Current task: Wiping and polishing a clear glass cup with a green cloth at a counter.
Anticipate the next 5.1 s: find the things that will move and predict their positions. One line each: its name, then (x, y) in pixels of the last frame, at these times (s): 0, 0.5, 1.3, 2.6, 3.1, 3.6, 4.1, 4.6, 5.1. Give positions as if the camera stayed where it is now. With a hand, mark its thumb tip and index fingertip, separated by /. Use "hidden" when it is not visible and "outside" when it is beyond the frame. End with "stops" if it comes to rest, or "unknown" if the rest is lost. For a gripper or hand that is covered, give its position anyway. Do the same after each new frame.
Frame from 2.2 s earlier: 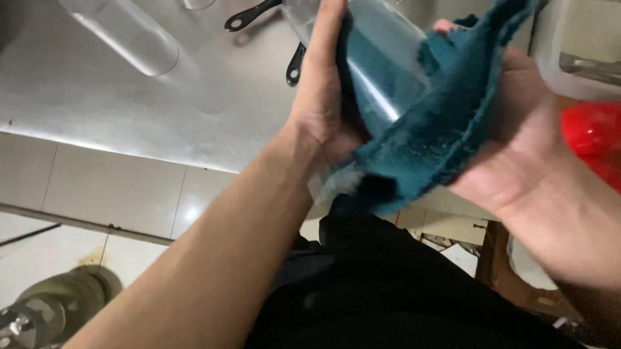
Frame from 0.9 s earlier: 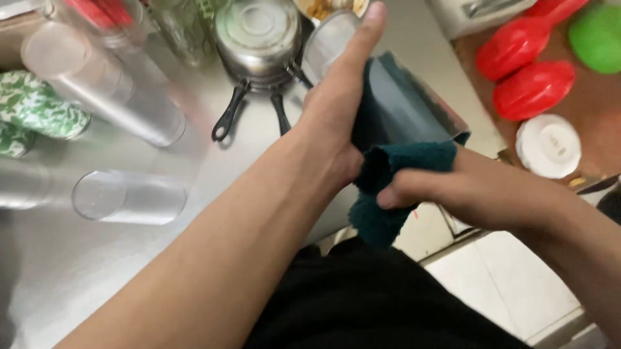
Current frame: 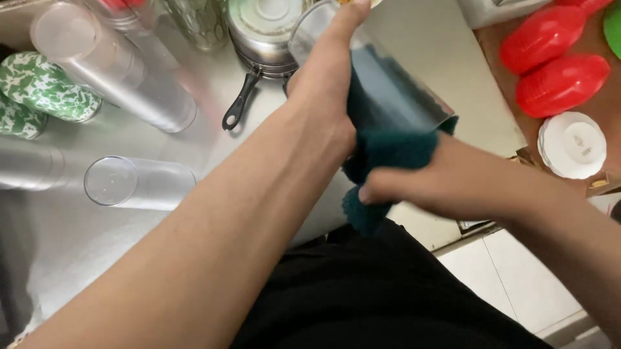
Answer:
clear glass cup: (374, 76) (380, 51) (510, 43) (547, 12) (539, 13) (461, 22) (349, 49) (329, 59) (312, 67)
teal green cloth: (390, 145) (408, 96) (574, 77) (551, 69) (532, 69) (481, 74) (376, 105) (360, 112) (348, 125)
left hand: outside/(384, 37) outside/(403, 15) outside/(514, 17) outside outside/(541, 3) outside/(441, 8) outside/(348, 28) outside/(322, 37) outside/(325, 43)
right hand: (392, 167)/(366, 145) (425, 116)/(402, 114) (595, 67)/(535, 64) (551, 107)/(519, 84) (542, 109)/(511, 98) (492, 117)/(461, 98) (381, 159)/(355, 138) (367, 155)/(346, 135) (361, 171)/(337, 145)

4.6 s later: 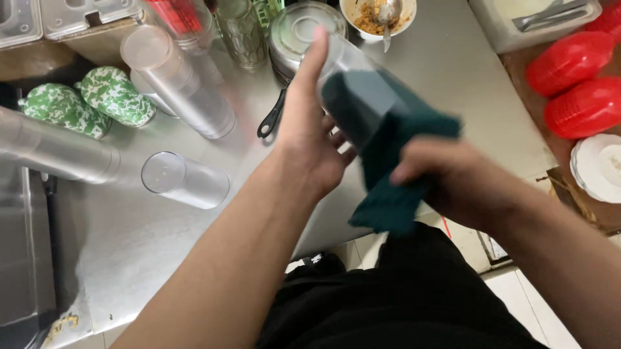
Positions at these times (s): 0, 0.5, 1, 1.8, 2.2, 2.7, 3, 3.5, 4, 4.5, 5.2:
clear glass cup: (367, 97) (354, 103) (379, 91) (436, 77) (456, 61) (475, 58) (484, 84) (476, 73) (475, 86) (428, 90) (303, 90)
teal green cloth: (390, 141) (380, 151) (401, 142) (473, 106) (511, 90) (527, 90) (503, 122) (497, 113) (489, 128) (464, 136) (342, 151)
left hand: (322, 38)/(362, 79) (315, 42)/(366, 85) (349, 30)/(389, 67) (437, 9)/(445, 38) outside/(423, 34) (455, 13)/(433, 51) (480, 14)/(461, 59) (470, 3)/(443, 41) (454, 17)/(453, 57) (436, 15)/(392, 53) (236, 71)/(229, 78)
right hand: (394, 176)/(377, 159) (389, 189)/(368, 167) (396, 189)/(392, 174) (499, 126)/(459, 118) (529, 106)/(494, 100) (543, 107)/(516, 110) (513, 164)/(476, 137) (511, 162)/(470, 130) (509, 175)/(474, 157) (468, 173)/(450, 172) (367, 217)/(352, 204)

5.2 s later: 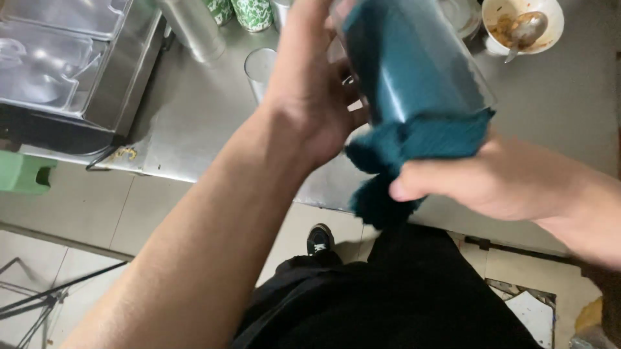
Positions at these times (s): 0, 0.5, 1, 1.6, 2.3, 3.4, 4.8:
clear glass cup: (408, 53) (383, 125) (429, 98) (607, 130) (614, 110) (431, 88) (589, 97)
teal green cloth: (412, 126) (391, 184) (468, 161) (588, 193) outside (423, 149) (585, 149)
left hand: outside/(346, 22) (377, 62)/(344, 76) (361, 28)/(442, 80) outside/(570, 91) outside (441, 11)/(448, 65) (612, 35)/(599, 77)
right hand: (405, 193)/(395, 180) (365, 241)/(353, 221) (478, 209)/(494, 216) (581, 240)/(565, 217) outside (403, 188)/(391, 179) (610, 162)/(575, 144)

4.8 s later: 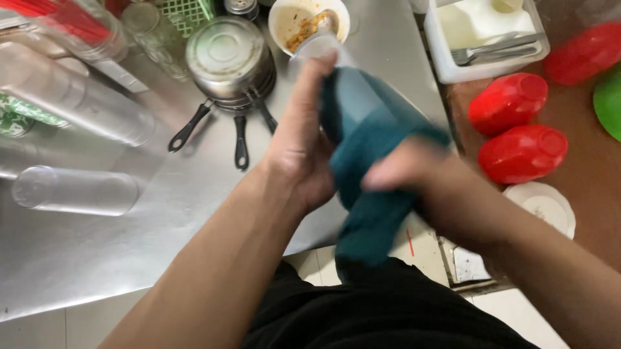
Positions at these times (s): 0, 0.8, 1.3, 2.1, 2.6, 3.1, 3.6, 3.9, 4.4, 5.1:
clear glass cup: (357, 102) (405, 64) (364, 64) (148, 122) (149, 153) (215, 164) (340, 134) (413, 80) (372, 100) (284, 153)
teal green cloth: (374, 155) (470, 114) (408, 123) (186, 209) (197, 208) (262, 205) (370, 172) (488, 146) (399, 152) (303, 214)
left hand: (328, 48)/(368, 71) (396, 8)/(425, 34) (369, 15)/(402, 55) (73, 79)/(212, 91) (53, 102)/(152, 112) (136, 89)/(224, 114) (317, 60)/(346, 76) (377, 29)/(421, 47) (316, 68)/(375, 85) (224, 106)/(255, 126)
right hand: (390, 168)/(371, 147) (515, 74)/(488, 91) (430, 96)/(402, 104) (196, 150)/(157, 151) (206, 242)/(212, 234) (269, 262)/(271, 229) (379, 232)/(365, 201) (495, 89)/(451, 108) (370, 182)/(371, 186) (304, 244)/(303, 221)

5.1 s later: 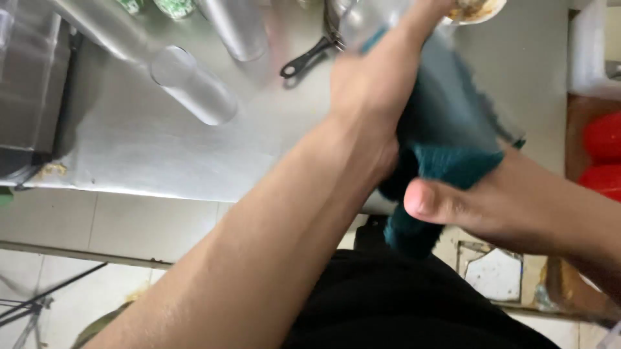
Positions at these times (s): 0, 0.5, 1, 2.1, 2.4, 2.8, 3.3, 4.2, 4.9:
clear glass cup: (437, 82) outside outside (617, 23) (603, 28) (595, 26) outside outside outside
teal green cloth: (441, 150) (415, 122) (394, 99) outside (578, 114) (544, 120) outside (593, 100) outside
left hand: (418, 2)/(404, 46) outside outside outside outside outside outside outside outside

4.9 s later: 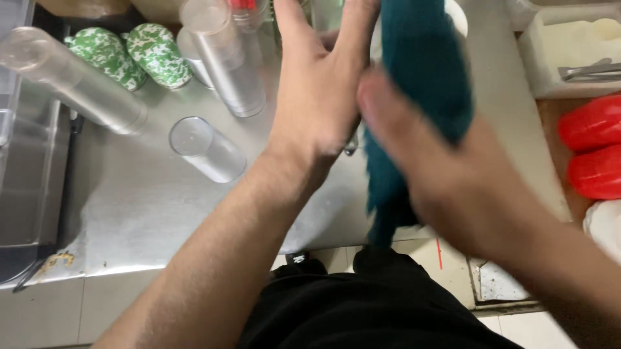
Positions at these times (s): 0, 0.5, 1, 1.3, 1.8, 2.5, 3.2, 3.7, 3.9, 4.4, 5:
clear glass cup: (369, 68) (360, 71) (402, 77) (439, 60) (599, 66) (603, 69) (566, 85) (494, 103) (495, 94) (396, 59) (403, 37)
teal green cloth: (422, 87) (425, 112) (492, 108) (558, 101) outside outside outside (601, 139) (592, 121) (479, 45) (449, 96)
left hand: outside (385, 20)/(305, 2) (427, 18)/(348, 16) outside outside/(538, 6) outside/(535, 33) outside/(520, 32) (543, 50)/(445, 51) (575, 36)/(474, 25) outside/(368, 26) outside/(394, 6)
right hand: (375, 88)/(359, 54) (430, 107)/(408, 69) (486, 117)/(474, 83) (548, 129)/(529, 97) outside outside outside outside/(587, 129) (619, 52)/(576, 48) outside (487, 39)/(488, 66)

